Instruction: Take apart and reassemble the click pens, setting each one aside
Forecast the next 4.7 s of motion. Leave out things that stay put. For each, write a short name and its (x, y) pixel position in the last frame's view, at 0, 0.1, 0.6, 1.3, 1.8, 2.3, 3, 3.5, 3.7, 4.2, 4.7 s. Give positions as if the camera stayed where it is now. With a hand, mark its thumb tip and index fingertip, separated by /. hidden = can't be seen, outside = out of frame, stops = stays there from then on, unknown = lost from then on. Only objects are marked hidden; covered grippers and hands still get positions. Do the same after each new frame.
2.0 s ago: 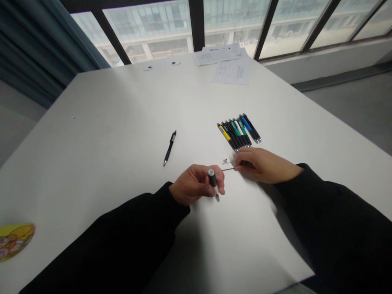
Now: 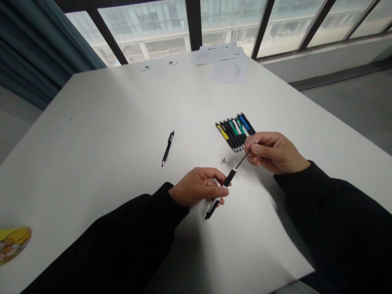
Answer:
thin ink refill: (244, 158) (243, 159) (238, 166) hidden hidden hidden hidden hidden hidden hidden hidden
small metal spring: (225, 163) (225, 163) (225, 163) (225, 163) (225, 163) (237, 162) (241, 160) (239, 162) (239, 163) (238, 165) hidden
right hand: (250, 149)/(248, 150) (247, 156)/(244, 155) (238, 169)/(238, 168) (239, 170)/(238, 168) (231, 167)/(230, 164) (236, 160)/(239, 161) (244, 160)/(243, 158) (242, 162)/(241, 160) (243, 162)/(241, 160) (240, 167)/(238, 166) (238, 176)/(231, 167)

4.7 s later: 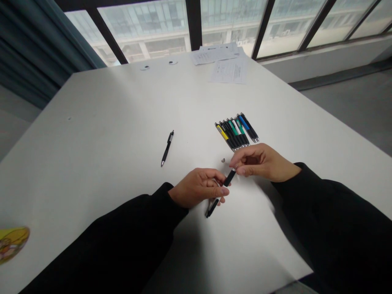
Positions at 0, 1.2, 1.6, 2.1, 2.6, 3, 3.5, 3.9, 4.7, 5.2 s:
white and black click pen: (220, 194) (220, 193) (221, 193) (220, 194) (218, 194) (216, 196) (216, 196) (217, 193) (218, 195) (217, 176)
silver pen tip cone: (223, 160) (240, 156) (237, 163) (237, 166) (238, 170) (237, 170) (237, 170) (237, 170) (237, 173) (211, 151)
left hand: (231, 194)/(226, 188) (231, 192)/(227, 186) (232, 192)/(227, 187) (232, 192)/(227, 188) (232, 191)/(227, 192) (232, 191)/(226, 192) (231, 193)/(226, 193) (231, 191)/(226, 191) (231, 193)/(227, 192) (225, 178)/(220, 173)
right hand: (237, 177)/(230, 168) (241, 159)/(238, 153) (239, 167)/(234, 160) (238, 171)/(233, 166) (239, 177)/(234, 171) (232, 175)/(237, 178) (232, 178)/(236, 179) (235, 173)/(229, 171) (231, 170)/(248, 179) (226, 190)/(229, 184)

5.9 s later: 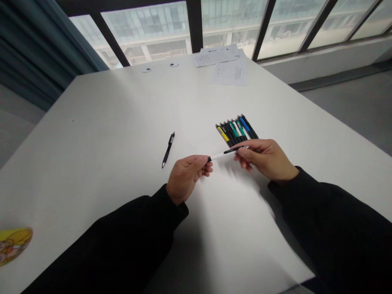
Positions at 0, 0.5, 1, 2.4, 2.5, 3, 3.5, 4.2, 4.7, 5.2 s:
white and black click pen: (219, 155) (234, 181) (232, 179) (218, 141) (219, 141) (220, 138) stops
black click pen: (168, 149) (168, 149) (168, 149) (168, 149) (168, 149) (177, 144) (204, 159) (205, 150) stops
left hand: (211, 160)/(212, 163) (241, 200)/(234, 193) (239, 198)/(233, 191) (187, 157)/(181, 155) (174, 155)/(167, 151) (175, 154)/(174, 155) (197, 164)/(198, 161) (188, 158)/(187, 153) (188, 156)/(186, 156) (186, 154)/(186, 163)
right hand: (236, 152)/(231, 153) (234, 150)/(238, 167) (234, 148)/(234, 167) (228, 158)/(234, 164) (229, 157)/(234, 163) (228, 154)/(236, 163) (228, 157)/(230, 155) (233, 153)/(234, 148) (233, 152)/(234, 151) (235, 149)/(237, 158)

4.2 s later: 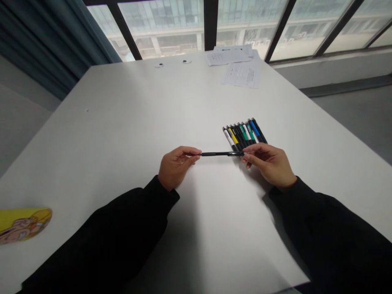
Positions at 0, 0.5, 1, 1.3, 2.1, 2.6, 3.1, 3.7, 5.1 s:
black click pen: (220, 154) (220, 154) (221, 156) (221, 157) (222, 158) (242, 175) (207, 179) (203, 193) (205, 176)
left hand: (200, 157)/(198, 153) (199, 156)/(197, 156) (198, 154)/(196, 162) (198, 154)/(196, 164) (197, 153)/(195, 169) (232, 194)/(233, 189) (229, 183)/(224, 179) (227, 183)/(225, 194) (230, 179)/(226, 175)
right hand: (243, 156)/(243, 152) (243, 156)/(243, 154) (245, 153)/(246, 162) (245, 153)/(246, 162) (245, 151)/(251, 168) (252, 146)/(257, 168) (230, 170)/(238, 188) (229, 181)/(232, 181) (233, 177)/(232, 174)

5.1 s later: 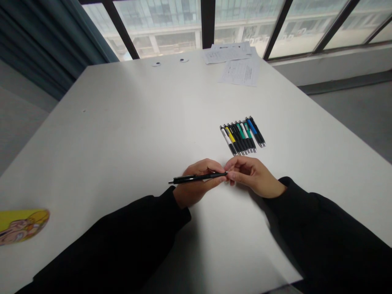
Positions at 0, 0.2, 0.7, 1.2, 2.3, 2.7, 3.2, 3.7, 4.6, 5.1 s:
black click pen: (198, 177) (196, 175) (190, 171) (191, 170) (188, 169) (188, 169) (192, 169) (177, 163) (199, 174) (209, 180)
thin ink refill: hidden hidden hidden hidden (224, 169) (225, 169) (227, 170) (232, 180) (228, 176) (226, 173)
small metal spring: hidden hidden hidden (224, 173) (232, 173) (228, 173) stops
left hand: (226, 179)/(223, 175) (223, 176)/(220, 173) (219, 171)/(211, 170) (219, 173)/(212, 171) (215, 169)/(209, 168) (215, 170)/(209, 169) (219, 172)/(212, 170) (203, 160)/(197, 160) (226, 180)/(223, 173) (222, 188)/(222, 170)
right hand: (228, 177)/(228, 174) (227, 176)/(228, 175) (237, 172)/(232, 171) (229, 174)/(229, 174) (236, 172)/(236, 172) (236, 171)/(237, 172) (234, 173)/(234, 175) (245, 175)/(249, 177) (232, 181)/(230, 177) (236, 180)/(239, 181)

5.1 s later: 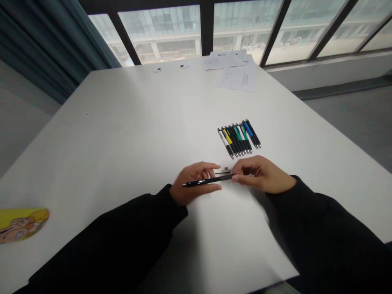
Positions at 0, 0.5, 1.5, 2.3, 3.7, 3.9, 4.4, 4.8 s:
black click pen: (208, 180) (226, 176) (228, 179) (227, 179) (211, 197) (215, 201) (215, 207) (214, 208)
thin ink refill: (222, 173) (222, 173) (222, 173) (222, 173) (233, 172) (230, 175) (236, 171) (244, 167)
left hand: (219, 188)/(220, 170) (211, 181)/(214, 178) (205, 176)/(207, 175) (195, 170)/(181, 176) (218, 190)/(225, 182) (217, 195)/(223, 186) (218, 204)/(224, 194) (219, 204)/(224, 195)
right hand: (233, 179)/(236, 181) (245, 178)/(248, 178) (247, 181)/(248, 176) (252, 178)/(253, 175) (236, 177)/(237, 171) (238, 175)/(239, 176) (251, 169)/(249, 167) (256, 157)/(253, 157)

